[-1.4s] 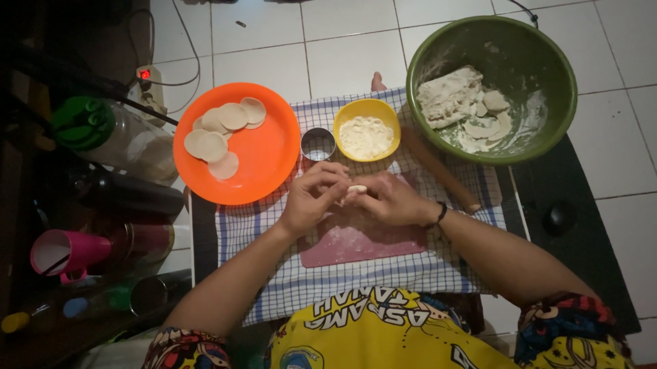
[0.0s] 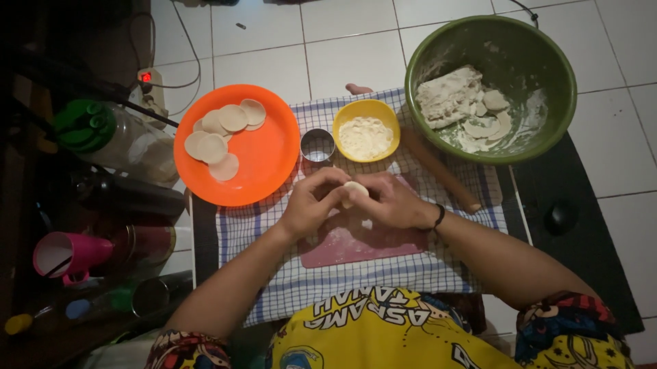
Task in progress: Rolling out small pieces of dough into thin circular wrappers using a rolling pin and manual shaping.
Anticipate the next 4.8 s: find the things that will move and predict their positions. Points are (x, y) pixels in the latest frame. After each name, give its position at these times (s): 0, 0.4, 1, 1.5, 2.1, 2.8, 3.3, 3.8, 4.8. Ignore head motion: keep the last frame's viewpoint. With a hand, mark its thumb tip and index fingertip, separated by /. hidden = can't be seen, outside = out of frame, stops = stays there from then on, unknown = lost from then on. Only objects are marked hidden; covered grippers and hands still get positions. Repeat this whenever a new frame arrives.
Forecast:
small piece of dough: (354, 191) (350, 185) (342, 185) (342, 183) (342, 189) (339, 185) (346, 185) (344, 192) (350, 178)
left hand: (352, 192)/(353, 185) (347, 182)/(350, 175) (343, 179)/(351, 177) (347, 184)/(351, 178) (348, 191)/(349, 184) (345, 183)/(346, 180) (344, 184)/(351, 178) (347, 187)/(347, 183) (353, 188)/(354, 173)
right hand: (346, 196)/(356, 205) (345, 190)/(362, 206) (344, 202)/(361, 210) (342, 196)/(358, 209) (340, 204)/(354, 211) (340, 202)/(351, 212) (342, 201)/(355, 208) (346, 212)/(352, 205) (351, 180)/(361, 207)

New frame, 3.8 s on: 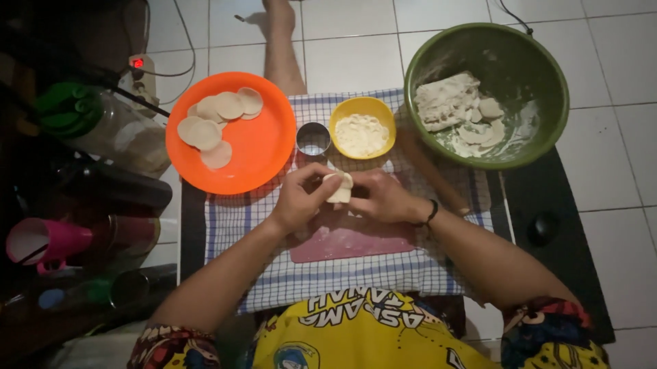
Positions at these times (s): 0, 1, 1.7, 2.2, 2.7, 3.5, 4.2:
small piece of dough: (340, 188) (347, 173) (343, 189) (346, 184) (340, 186) (345, 184) (337, 182)
left hand: (343, 183)/(343, 179) (349, 183)/(351, 169) (344, 179)/(344, 198) (350, 177)/(344, 199) (334, 170)/(340, 204) (338, 163)/(335, 209) (353, 179)/(346, 206)
right hand: (341, 207)/(347, 201) (348, 175)/(356, 203) (353, 177)/(343, 192) (353, 170)/(356, 192) (352, 177)/(338, 190) (353, 170)/(354, 193) (355, 175)/(347, 193)

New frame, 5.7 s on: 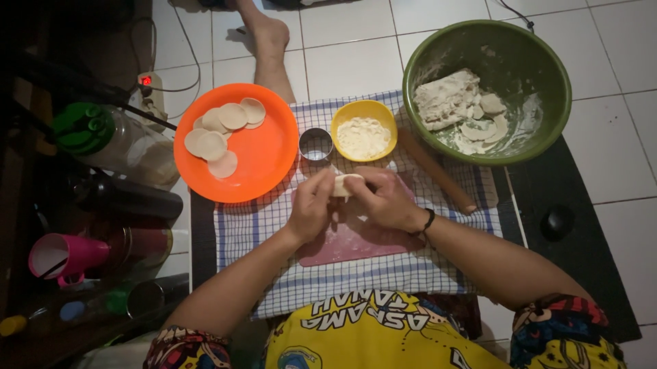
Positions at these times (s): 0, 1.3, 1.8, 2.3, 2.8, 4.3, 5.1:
left hand: (332, 170)/(343, 195) (341, 176)/(342, 207) (341, 173)/(343, 206) (349, 181)/(344, 202) (337, 174)/(339, 199) (345, 180)/(348, 205) (345, 179)/(346, 201)
right hand: (348, 179)/(361, 197) (344, 183)/(351, 200) (341, 184)/(359, 203) (350, 180)/(358, 203) (341, 178)/(346, 204) (353, 182)/(342, 197) (350, 181)/(356, 204)

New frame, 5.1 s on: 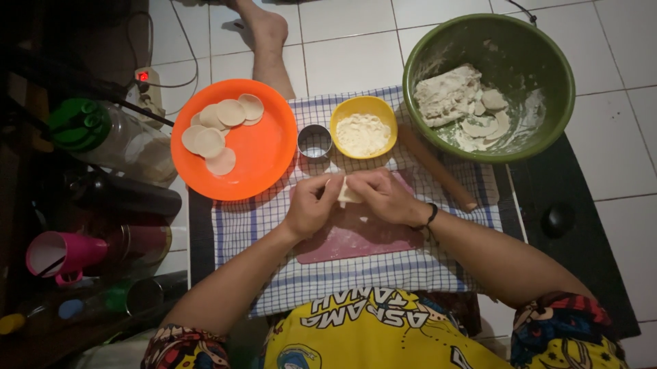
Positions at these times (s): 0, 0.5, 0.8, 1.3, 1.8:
right hand: (350, 179)/(356, 202) (337, 197)/(353, 209) (340, 198)/(356, 210) stops

